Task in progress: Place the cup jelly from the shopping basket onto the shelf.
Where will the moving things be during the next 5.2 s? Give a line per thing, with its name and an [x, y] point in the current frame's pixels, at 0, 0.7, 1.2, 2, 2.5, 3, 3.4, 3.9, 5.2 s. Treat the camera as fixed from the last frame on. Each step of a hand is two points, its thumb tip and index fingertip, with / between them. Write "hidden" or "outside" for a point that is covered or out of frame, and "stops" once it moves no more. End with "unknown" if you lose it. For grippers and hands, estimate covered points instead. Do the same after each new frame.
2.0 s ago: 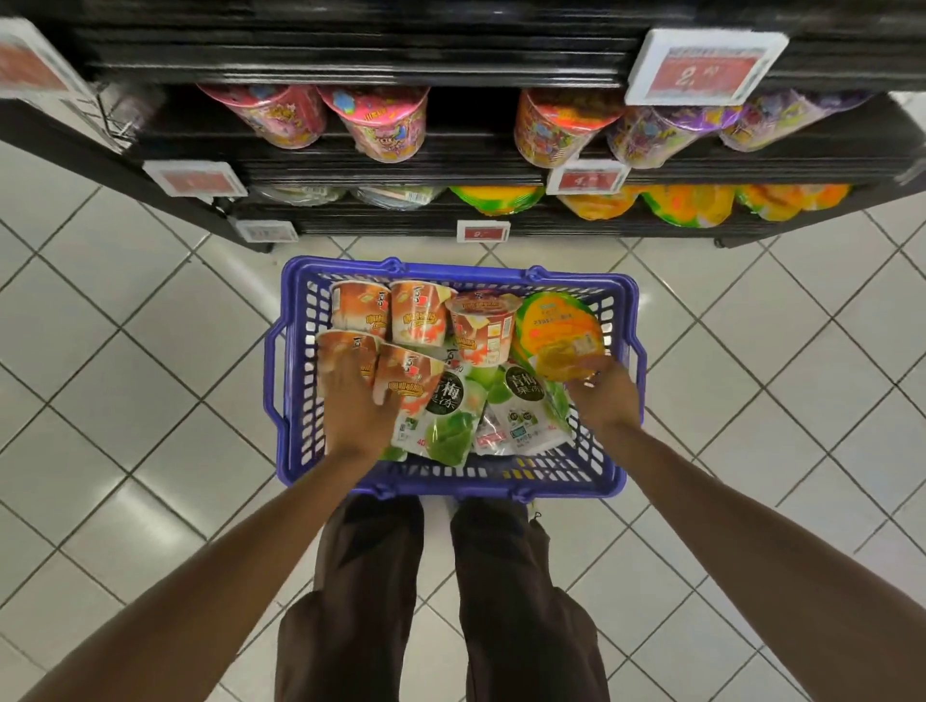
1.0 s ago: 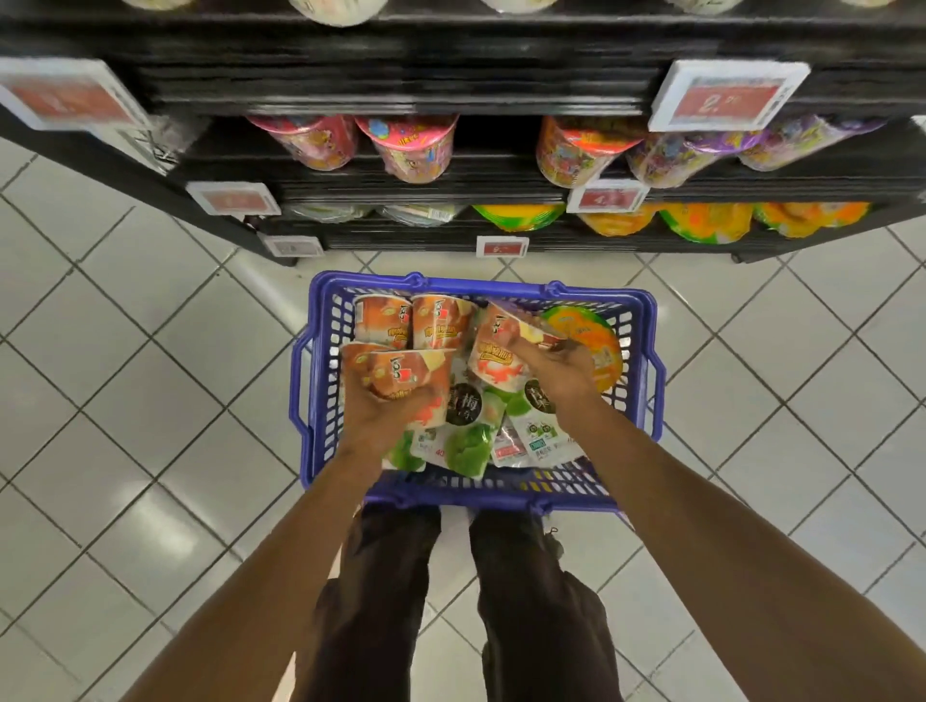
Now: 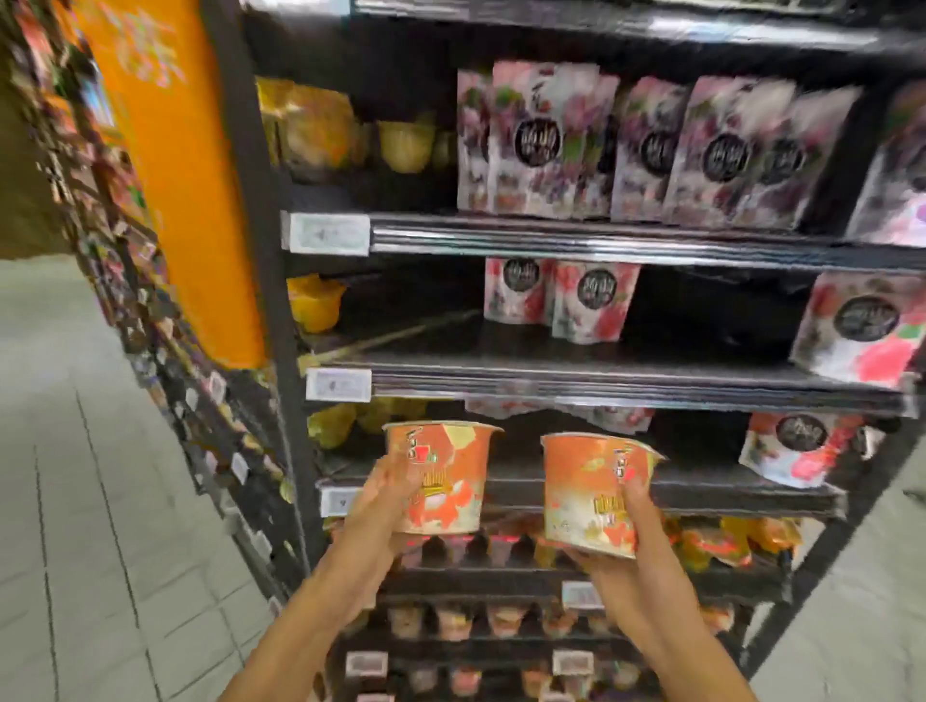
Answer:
orange jelly cup: [440, 475] [488, 90] outside outside outside outside outside outside outside
orange jelly cup: [596, 492] [708, 116] outside outside outside outside outside outside outside
left hand: [414, 470]/[430, 454] [492, 70]/[471, 81] outside outside outside outside outside outside outside
right hand: [617, 480]/[571, 471] [758, 76]/[681, 94] outside outside outside outside outside outside outside

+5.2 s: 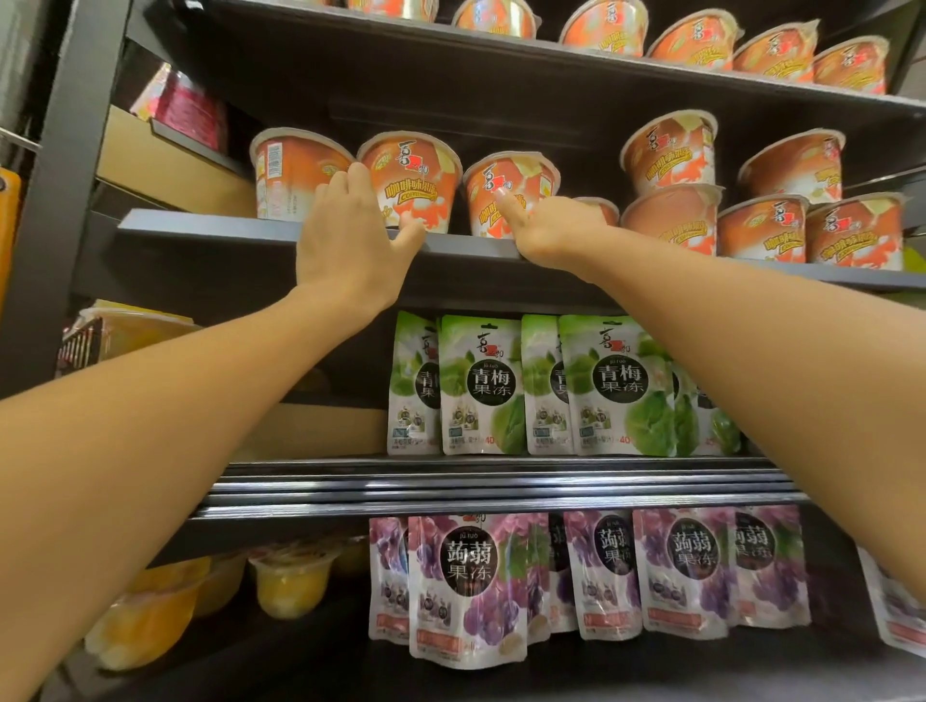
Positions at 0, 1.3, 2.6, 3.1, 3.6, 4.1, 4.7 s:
orange jelly cup: [598, 211] [583, 216] [584, 214] [585, 211] [592, 208] [593, 207] [617, 206]
left hand: [413, 210]/[370, 183] [411, 210]/[378, 200] [545, 264]/[546, 205] [542, 264]/[527, 225] [541, 269]/[525, 223] [543, 264]/[527, 216] [518, 297]/[526, 292]
right hand: [519, 226]/[503, 179] [557, 251]/[595, 238] [544, 235]/[610, 227] [551, 238]/[603, 228] [559, 224]/[618, 222] [565, 222]/[624, 221] [626, 259]/[621, 263]

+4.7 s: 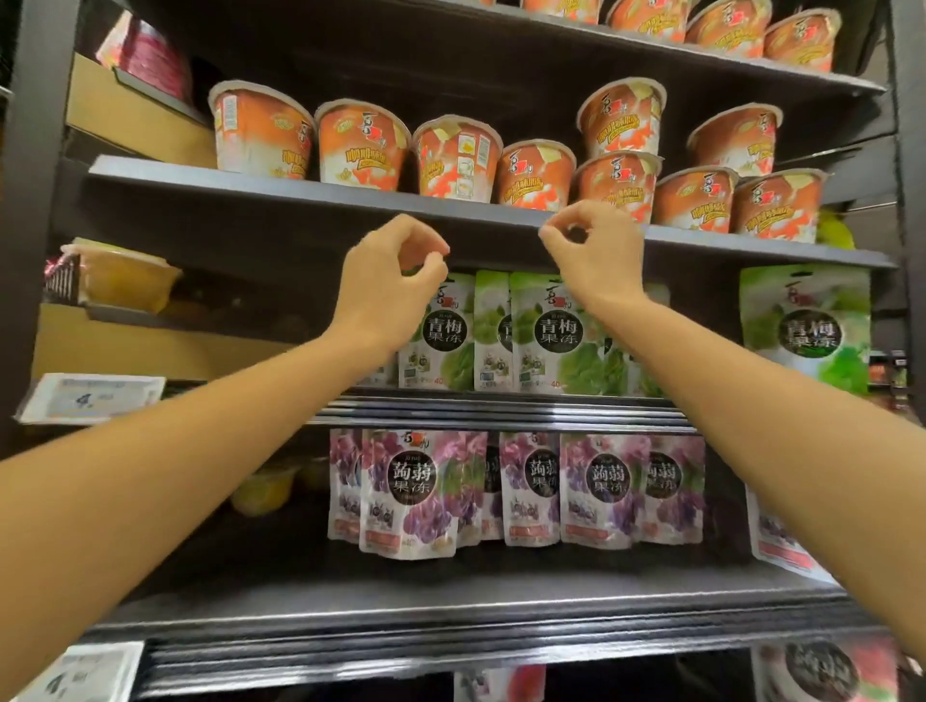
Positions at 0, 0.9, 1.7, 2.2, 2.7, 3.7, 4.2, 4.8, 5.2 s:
orange jelly cup: hidden hidden hidden hidden outside [323, 288] [399, 118] [394, 138] [392, 136]
orange jelly cup: hidden hidden outside outside outside [587, 347] [582, 100] [539, 66] [518, 86]
left hand: [439, 253]/[447, 248] outside unknown
right hand: [546, 223]/[544, 226] outside outside outside outside [581, 330]/[580, 320] [573, 36]/[598, 117] [508, 38]/[564, 68] [496, 62]/[564, 97]

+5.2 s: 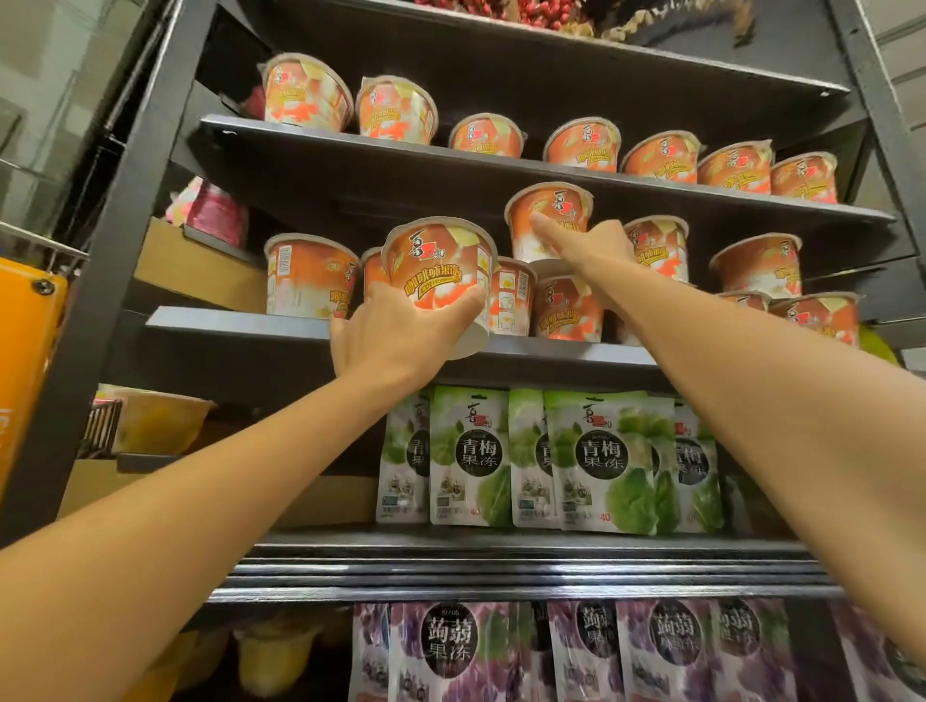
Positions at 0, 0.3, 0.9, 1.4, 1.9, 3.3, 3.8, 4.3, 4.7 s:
orange jelly cup: [440, 282] [439, 280] [466, 189] [461, 212] [462, 217] hidden hidden hidden hidden
left hand: [482, 284]/[399, 294] [481, 282]/[397, 293] [517, 207]/[425, 190] [495, 226]/[420, 223] [478, 216]/[429, 211] unknown
right hand: [531, 208]/[591, 231] [529, 224]/[591, 244] [542, 280]/[543, 317] [544, 282]/[550, 319] [558, 268]/[554, 311] unknown

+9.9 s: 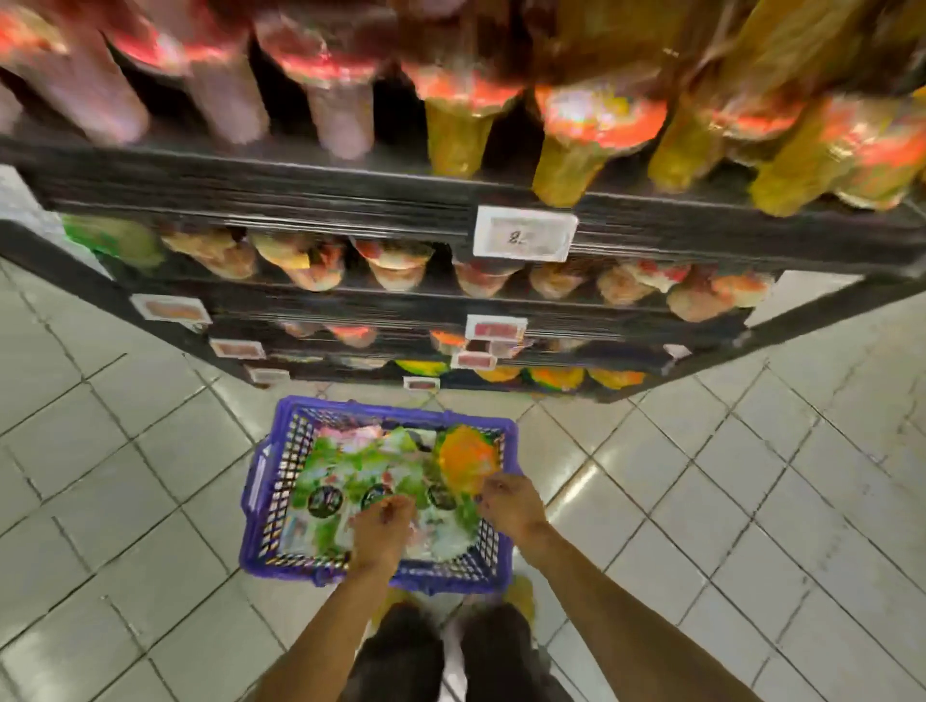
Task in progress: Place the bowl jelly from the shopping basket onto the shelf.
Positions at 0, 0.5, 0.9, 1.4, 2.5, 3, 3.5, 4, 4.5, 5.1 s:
orange jelly bowl with green rim: [466, 459] [460, 459] [454, 463] [491, 421] [559, 367] [561, 374] stops
orange jelly bowl with green rim: hidden hidden [463, 463] [463, 463] [463, 463] [463, 463] [463, 463] [463, 463] [458, 437] [525, 402]
left hand: [409, 506]/[418, 513] [458, 453]/[445, 456] [435, 450]/[433, 448] [477, 411]/[477, 403] [544, 399]/[541, 364] [519, 388]/[529, 389] [449, 443]/[440, 439] [459, 466]/[436, 450] [446, 439]/[439, 439] [507, 409]/[511, 411]
right hand: [486, 486]/[480, 491] [469, 447]/[478, 438] [457, 455]/[480, 460] [510, 411]/[506, 418] [569, 379]/[584, 373] [541, 391]/[536, 402] [467, 447]/[470, 441] [459, 472]/[470, 451] [458, 437]/[466, 430] [547, 401]/[552, 405]

